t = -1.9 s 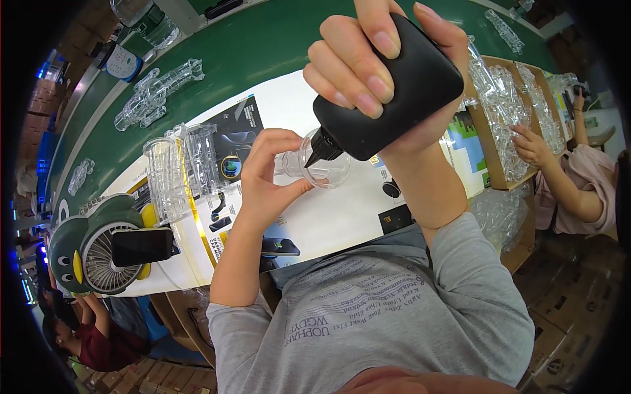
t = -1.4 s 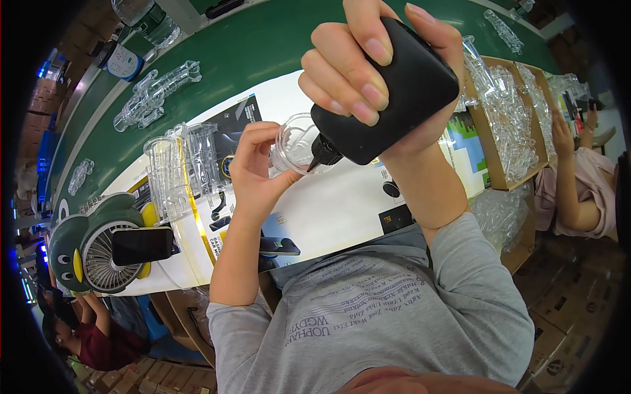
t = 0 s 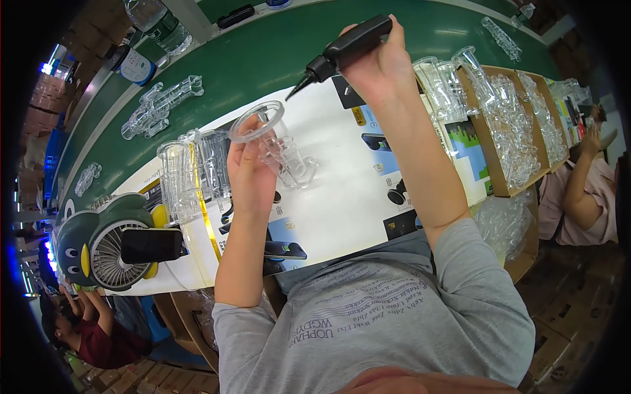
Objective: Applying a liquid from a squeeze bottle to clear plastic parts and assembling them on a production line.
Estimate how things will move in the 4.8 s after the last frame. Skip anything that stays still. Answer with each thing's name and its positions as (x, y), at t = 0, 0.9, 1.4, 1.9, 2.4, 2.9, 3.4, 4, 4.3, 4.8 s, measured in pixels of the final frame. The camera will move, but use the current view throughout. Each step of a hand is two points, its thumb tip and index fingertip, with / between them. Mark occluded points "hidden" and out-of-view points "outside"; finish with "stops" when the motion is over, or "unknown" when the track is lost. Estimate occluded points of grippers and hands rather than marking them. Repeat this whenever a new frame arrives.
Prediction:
black squeeze bottle: (350, 46) (336, 112) stops
clear plastic part with round rim: (275, 145) (262, 139) (308, 153) (381, 135) (395, 84) (397, 82) (388, 81) (390, 79) (389, 75) (393, 77)
left hand: (251, 139)/(254, 118) (239, 135)/(239, 116) (299, 166)/(292, 126) (303, 143)/(313, 140) (281, 126)/(292, 133) (261, 150)/(254, 155) (144, 221)/(125, 221) (148, 221)/(126, 222) (145, 220)/(124, 221) (160, 245)/(142, 252)
right hand: (388, 18)/(365, 21) (325, 136)/(325, 126) (317, 184)/(317, 145) (370, 156)/(374, 134) (374, 90)/(385, 71) (375, 91)/(384, 72) (368, 94)/(374, 74) (370, 92)/(375, 73) stops

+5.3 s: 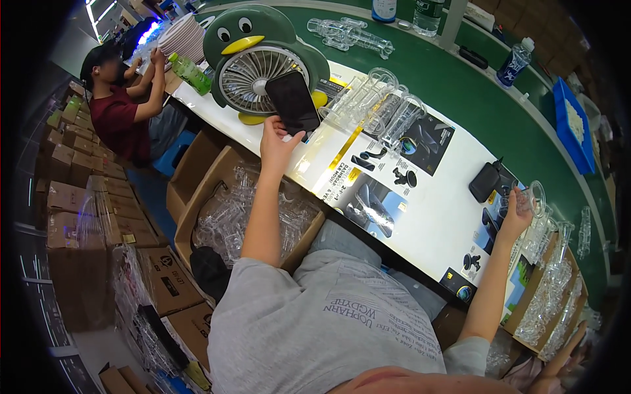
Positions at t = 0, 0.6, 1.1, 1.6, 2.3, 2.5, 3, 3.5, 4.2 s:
left hand: (301, 131)/(280, 119) (276, 118)/(268, 110) (299, 107)/(295, 85) (270, 127)/(273, 117) (292, 125)/(293, 110) (296, 125)/(287, 105) (295, 124)/(272, 104) (285, 120)/(263, 104) (272, 121)/(260, 108)

